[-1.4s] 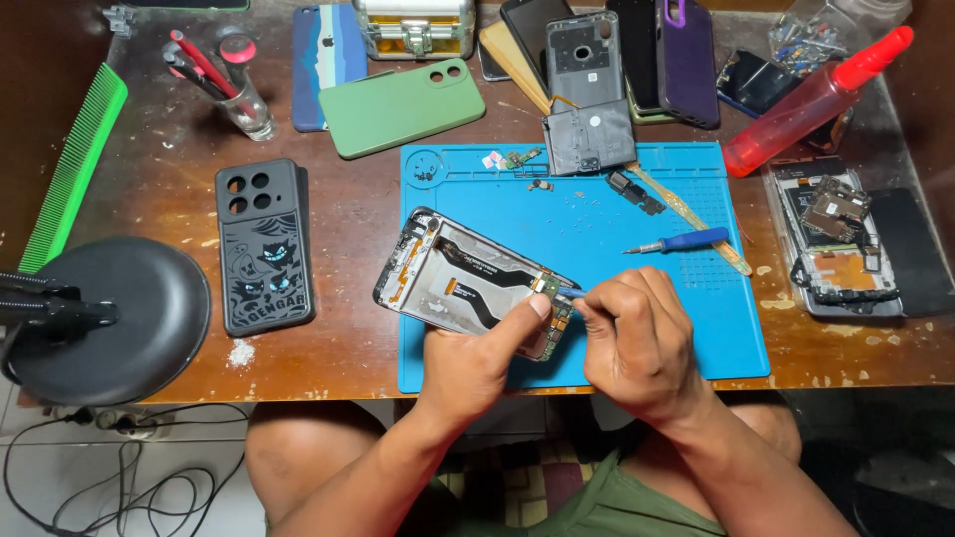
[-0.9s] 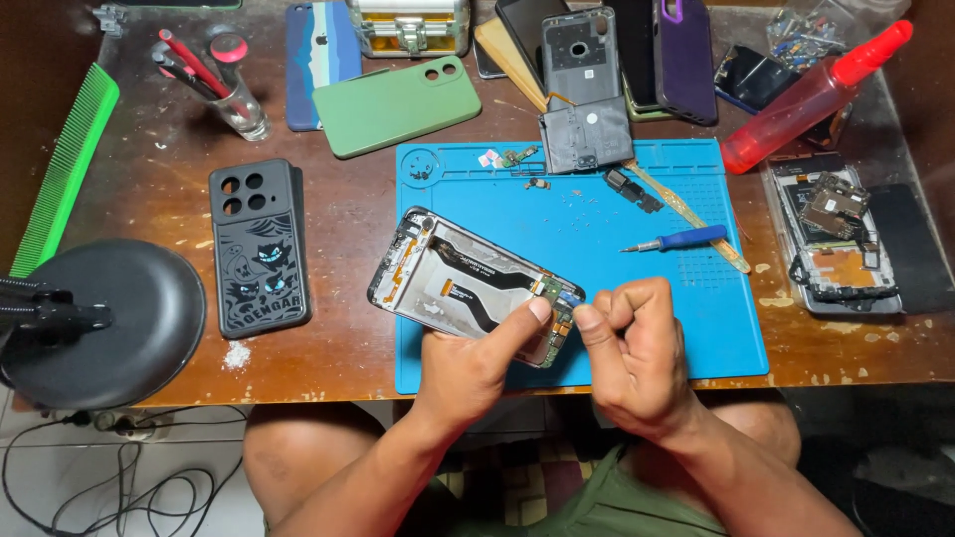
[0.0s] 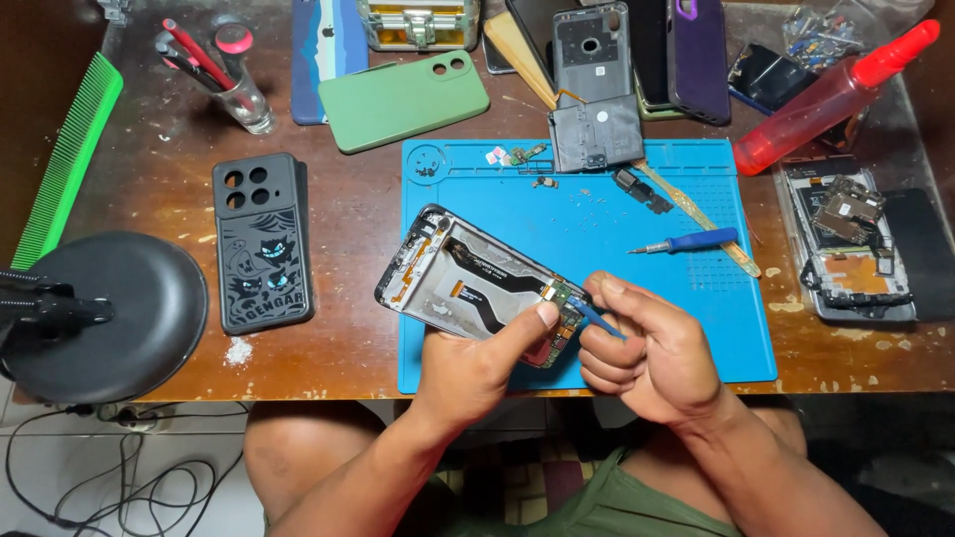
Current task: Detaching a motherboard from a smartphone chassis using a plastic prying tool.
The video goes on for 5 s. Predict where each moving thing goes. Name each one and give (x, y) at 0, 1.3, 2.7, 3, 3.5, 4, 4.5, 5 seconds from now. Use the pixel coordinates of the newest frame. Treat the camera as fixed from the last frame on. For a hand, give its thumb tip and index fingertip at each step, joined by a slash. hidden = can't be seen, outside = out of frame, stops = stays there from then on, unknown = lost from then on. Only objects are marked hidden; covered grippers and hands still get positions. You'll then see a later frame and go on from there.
opened smartphone chassis: (477, 286) (473, 285) (487, 294) (557, 282) (568, 393) (543, 357) (522, 336) (517, 340)
green and copper motherboard: (558, 319) (552, 313) (569, 303) (638, 286) (591, 364) (556, 302) (523, 281) (520, 282)
blue plastic prying tool: (600, 321) (587, 300) (609, 336) (691, 300) (672, 331) (651, 294) (631, 260) (609, 264)
left hand: (557, 305)/(533, 297) (564, 307)/(538, 308) (546, 296)/(540, 292) (612, 381)/(600, 348) (581, 388)/(559, 294) (559, 305)/(576, 306) (523, 290)/(491, 327) (519, 285)/(531, 285)
right hand: (609, 286)/(611, 308) (583, 304)/(589, 301) (551, 327)/(538, 301) (639, 300)/(622, 278) (616, 367)/(612, 372) (580, 302)/(611, 249) (636, 268)/(611, 243) (605, 273)/(610, 259)

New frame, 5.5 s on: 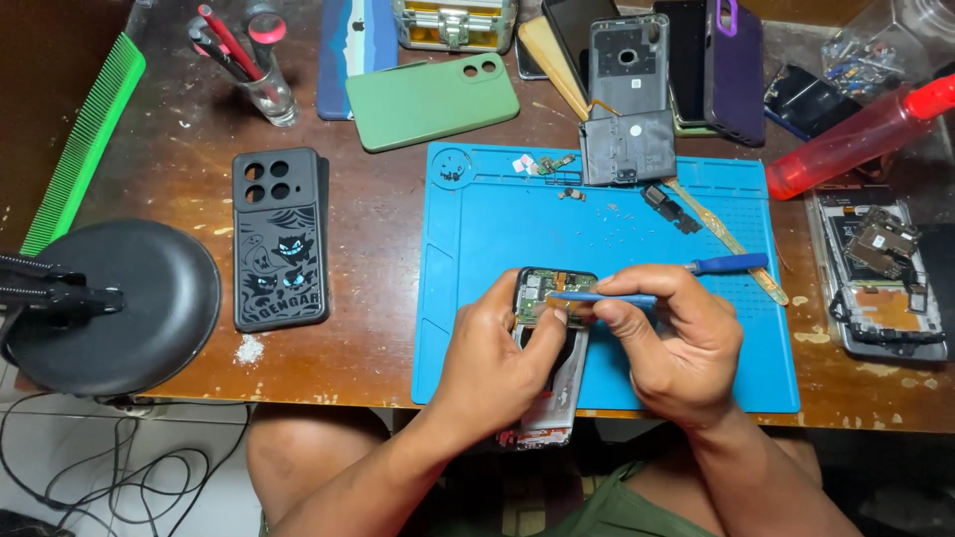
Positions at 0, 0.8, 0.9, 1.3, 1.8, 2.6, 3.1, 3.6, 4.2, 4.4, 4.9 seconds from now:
opened smartphone chassis: (548, 358) (547, 365) (547, 365) (550, 372) (551, 374) (554, 374) (554, 376) stops
green and copper motherboard: (555, 298) (549, 308) (554, 308) (569, 318) (573, 322) (579, 322) (580, 326) (584, 331) (573, 333) (587, 336) (588, 335)
blue plastic prying tool: (612, 298) (591, 292) (588, 286) (587, 275) (589, 280) (621, 277) (598, 291) (591, 287) (581, 300) (588, 296) (593, 291)
left hand: (554, 306)/(571, 299) (563, 315)/(557, 318) (564, 315)/(547, 329) (567, 324)/(545, 338) (574, 328)/(550, 339) (576, 335)/(554, 342) (576, 337)/(551, 346) (579, 338)/(567, 340) (584, 344)/(564, 346) stops
right hand: (605, 302)/(610, 288) (576, 292)/(570, 271) (580, 288)/(573, 261) (582, 276)/(592, 248) (584, 279)/(597, 259) (615, 271)/(641, 262) (587, 280)/(597, 282) (588, 245)/(586, 283) (565, 275)/(581, 298) (565, 261)/(575, 290) (581, 260)/(587, 285)

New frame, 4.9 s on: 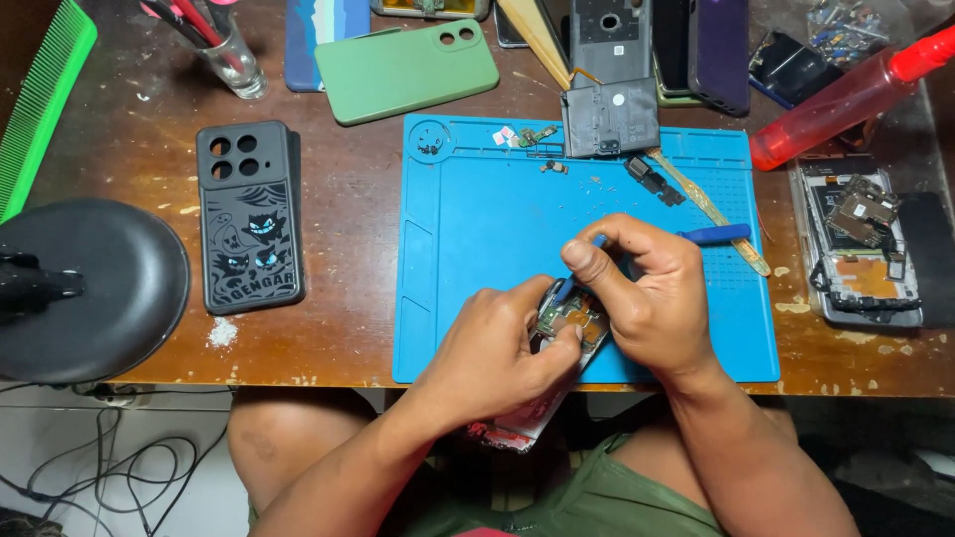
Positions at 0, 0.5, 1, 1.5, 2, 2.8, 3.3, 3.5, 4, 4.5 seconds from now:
opened smartphone chassis: (542, 365) (542, 367) (542, 367) (542, 367) (540, 366) (542, 366) (540, 365) (540, 362) (551, 298) (551, 285)
green and copper motherboard: (575, 316) (575, 317) (575, 317) (576, 319) (570, 314) (572, 314) (571, 314) (570, 309) (517, 252) (511, 246)
blue plastic prying tool: (579, 272) (575, 269) (578, 268) (570, 279) (576, 266) (576, 266) (573, 269) (583, 264) (644, 259) (592, 284)
left hand: (575, 329)/(554, 333) (576, 329)/(548, 334) (575, 328)/(550, 335) (576, 332)/(551, 333) (572, 325)/(549, 330) (578, 333)/(555, 327) (573, 334)/(559, 330) (570, 325)/(564, 316) (518, 269)/(511, 250) (518, 267)/(509, 238)
right hand: (566, 239)/(573, 265) (555, 233)/(564, 264) (564, 231)/(569, 263) (546, 239)/(559, 279) (563, 232)/(570, 265) (559, 223)/(574, 271) (556, 225)/(566, 270) (580, 215)/(576, 255) (619, 255)/(638, 245) (579, 276)/(571, 268)

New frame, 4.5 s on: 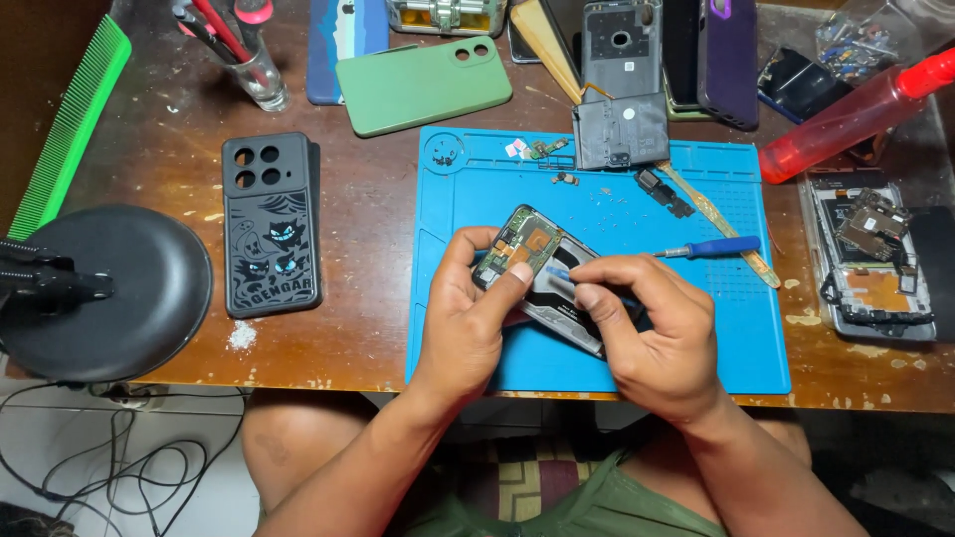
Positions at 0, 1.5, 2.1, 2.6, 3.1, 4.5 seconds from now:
opened smartphone chassis: (557, 288) (566, 296) (571, 295) stops
green and copper motherboard: (518, 249) (527, 256) (533, 258) (536, 259) stops
blue plastic prying tool: (597, 286) (578, 274) (615, 270) (590, 256) stops
left hand: (525, 270)/(517, 242) (529, 272)/(542, 251) stops
right hand: (584, 278)/(576, 271) (592, 267)/(582, 279) (606, 255)/(601, 262) (598, 256)/(594, 270) (599, 258)/(595, 271) (610, 251)/(600, 267)

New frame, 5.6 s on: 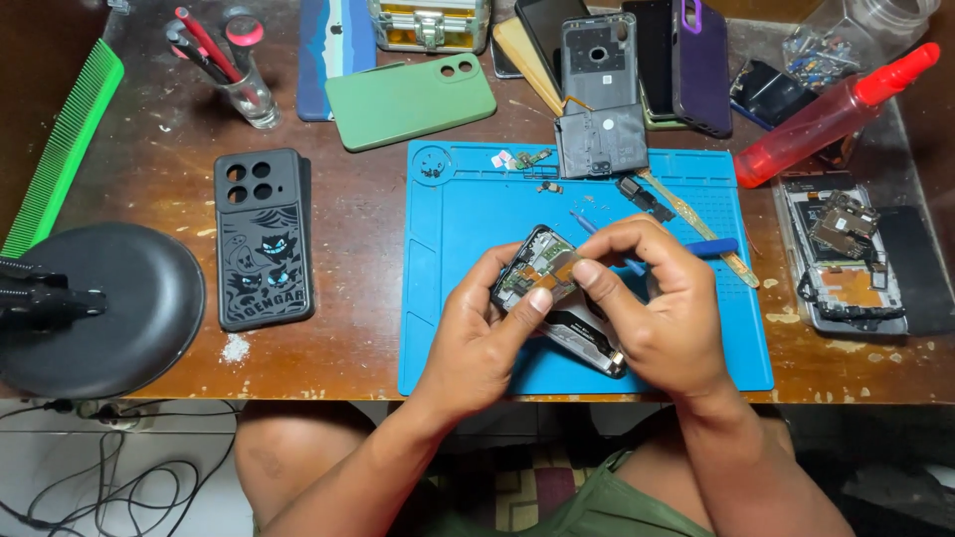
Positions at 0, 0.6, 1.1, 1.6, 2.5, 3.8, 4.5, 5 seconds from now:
opened smartphone chassis: (567, 301) (567, 301) (534, 299) (510, 297) (557, 338) stops
green and copper motherboard: (540, 273) (551, 276) (638, 209) (641, 207) (627, 178) (502, 189) (498, 186) (499, 174)
blue plastic prying tool: (612, 246) (624, 260) (710, 218) (713, 219) (708, 174) hidden hidden (544, 138)
left hand: (540, 290)/(540, 245) (558, 303)/(544, 242) (503, 268)/(505, 247) (512, 285)/(499, 243) (545, 327)/(550, 265) (542, 327)/(549, 260) stops
right hand: (576, 258)/(578, 250) (592, 266)/(598, 262) (681, 211)/(687, 209) (683, 208)/(691, 210) (665, 165)/(679, 164) (539, 199)/(543, 202) (531, 184)/(536, 179) (534, 169)/(535, 167)

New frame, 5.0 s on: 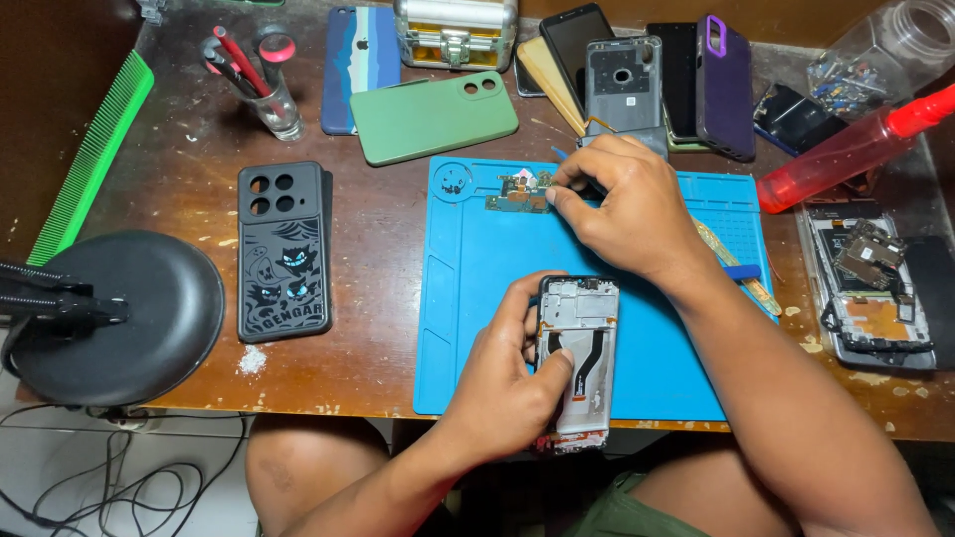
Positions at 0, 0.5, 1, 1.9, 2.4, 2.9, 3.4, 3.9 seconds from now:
opened smartphone chassis: (576, 364) (575, 363) (575, 361) (557, 341) (547, 330) (540, 325) (541, 324) (557, 338)
blue plastic prying tool: (567, 160) (570, 152) (570, 149) (663, 126) (695, 286) (703, 308) (721, 326) (732, 358)
left hand: (563, 351)/(570, 278) (563, 348)/(569, 279) (564, 346)/(570, 278) (550, 329)/(545, 268) (541, 316)/(538, 257) (531, 315)/(525, 253) (536, 309)/(538, 269) (554, 321)/(560, 282)
right hand: (556, 190)/(558, 189) (557, 186)/(560, 183) (553, 185)/(557, 177) (637, 138)/(632, 139) (714, 301)/(680, 258) (702, 309)/(693, 307) (730, 318)/(715, 299) (717, 242)/(717, 238)

